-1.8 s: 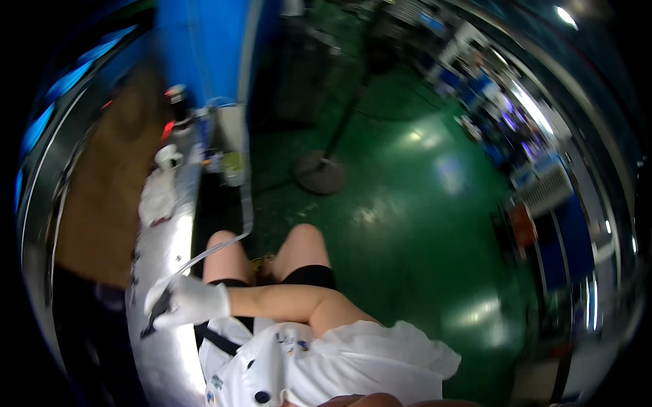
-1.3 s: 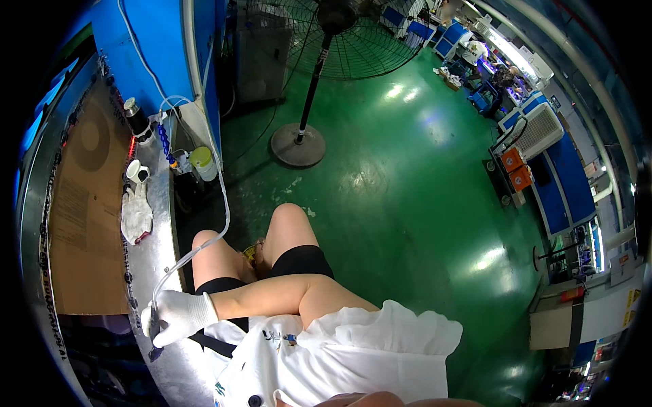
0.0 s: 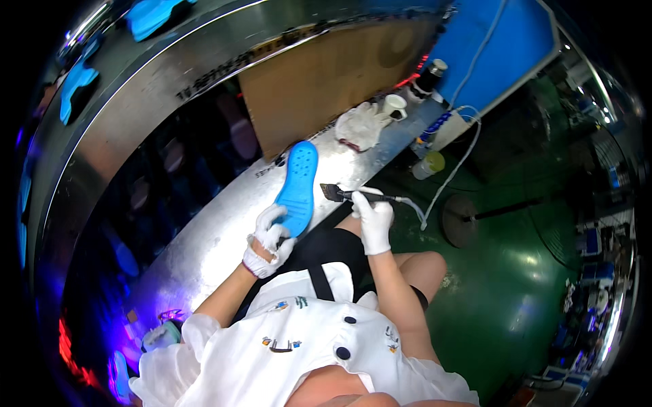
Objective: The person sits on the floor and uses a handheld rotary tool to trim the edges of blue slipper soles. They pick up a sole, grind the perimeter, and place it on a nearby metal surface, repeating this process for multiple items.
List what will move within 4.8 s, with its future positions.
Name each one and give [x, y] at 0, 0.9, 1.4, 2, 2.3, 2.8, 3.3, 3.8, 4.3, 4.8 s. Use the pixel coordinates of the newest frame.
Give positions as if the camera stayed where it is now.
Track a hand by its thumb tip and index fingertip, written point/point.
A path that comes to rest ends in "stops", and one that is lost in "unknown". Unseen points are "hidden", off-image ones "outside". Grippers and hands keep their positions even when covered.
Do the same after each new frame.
black brush tool with clear hose: [357, 195] [321, 225] [302, 248] [310, 255] [310, 251] [317, 254] [322, 250] [344, 232] [365, 228] [334, 262]
blue slipper sole: [297, 189] [309, 178] [308, 169] [310, 170] [306, 173] [308, 179] [330, 205] [322, 201] [306, 198] [319, 187]
left hand: [291, 238]/[289, 231] [274, 186]/[319, 189] [268, 181]/[316, 180] [268, 183]/[318, 179] [265, 177]/[322, 176] [265, 175]/[319, 175] [296, 178]/[325, 189] [299, 162]/[322, 178] [293, 148]/[310, 175] [277, 130]/[324, 160]
right hand: [355, 193]/[355, 189] [311, 217]/[314, 206] [303, 236]/[305, 229] [302, 240]/[306, 230] [305, 243]/[310, 234] [308, 243]/[313, 236] [317, 263]/[314, 250] [332, 247]/[329, 234] [357, 238]/[353, 227] [323, 264]/[316, 251]

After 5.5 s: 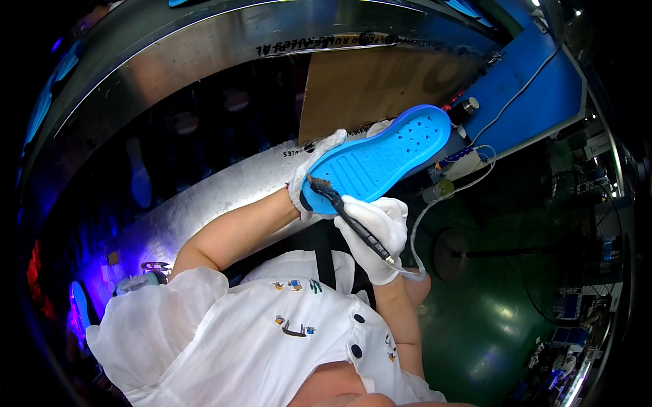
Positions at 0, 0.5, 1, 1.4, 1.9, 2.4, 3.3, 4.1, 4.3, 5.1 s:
black brush tool with clear hose: [351, 221] [413, 214] [393, 207] [369, 204] [414, 208] [366, 180] [327, 221] [363, 200] [377, 202] [339, 226]
blue slipper sole: hidden hidden hidden hidden [224, 81] [326, 177] [346, 166] [350, 180] [350, 176] [338, 165]
left hand: [338, 128]/[377, 150] [320, 130]/[376, 163] [152, 8]/outside unknown
right hand: [341, 221]/[349, 208] [405, 223]/[410, 207] [395, 213]/[399, 199] [368, 210]/[372, 198] [407, 203]/[410, 195] [359, 179]/[361, 186] [333, 211]/[338, 203] [355, 200]/[361, 190] [360, 200]/[366, 189] [333, 221]/[341, 212]

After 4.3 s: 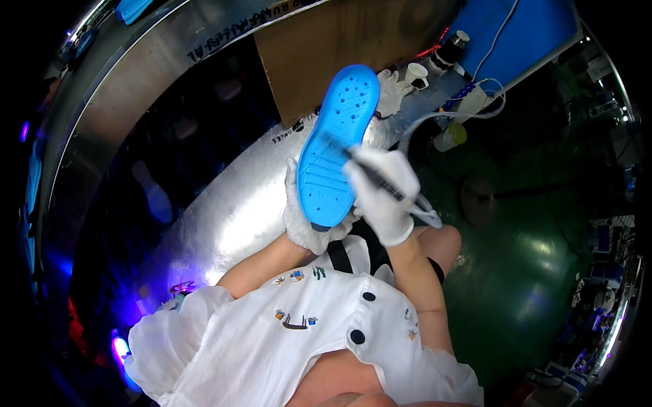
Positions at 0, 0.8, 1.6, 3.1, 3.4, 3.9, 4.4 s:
black brush tool with clear hose: [367, 170] [332, 205] [331, 211] [336, 240] [334, 248] [352, 232] [337, 243]
blue slipper sole: [336, 147] [324, 136] [342, 140] [348, 165] [340, 168] [328, 152] [337, 133]
left hand: [285, 165]/[343, 167] [272, 152]/[332, 144] [286, 119]/[339, 126] [298, 128]/[317, 137] [303, 126]/[320, 136] [297, 109]/[318, 132] [273, 120]/[306, 125]
right hand: [349, 171]/[350, 160] [324, 200]/[331, 189] [328, 216]/[325, 201] [330, 234]/[316, 224] [337, 241]/[323, 232] [356, 232]/[343, 220] [321, 244]/[309, 228]

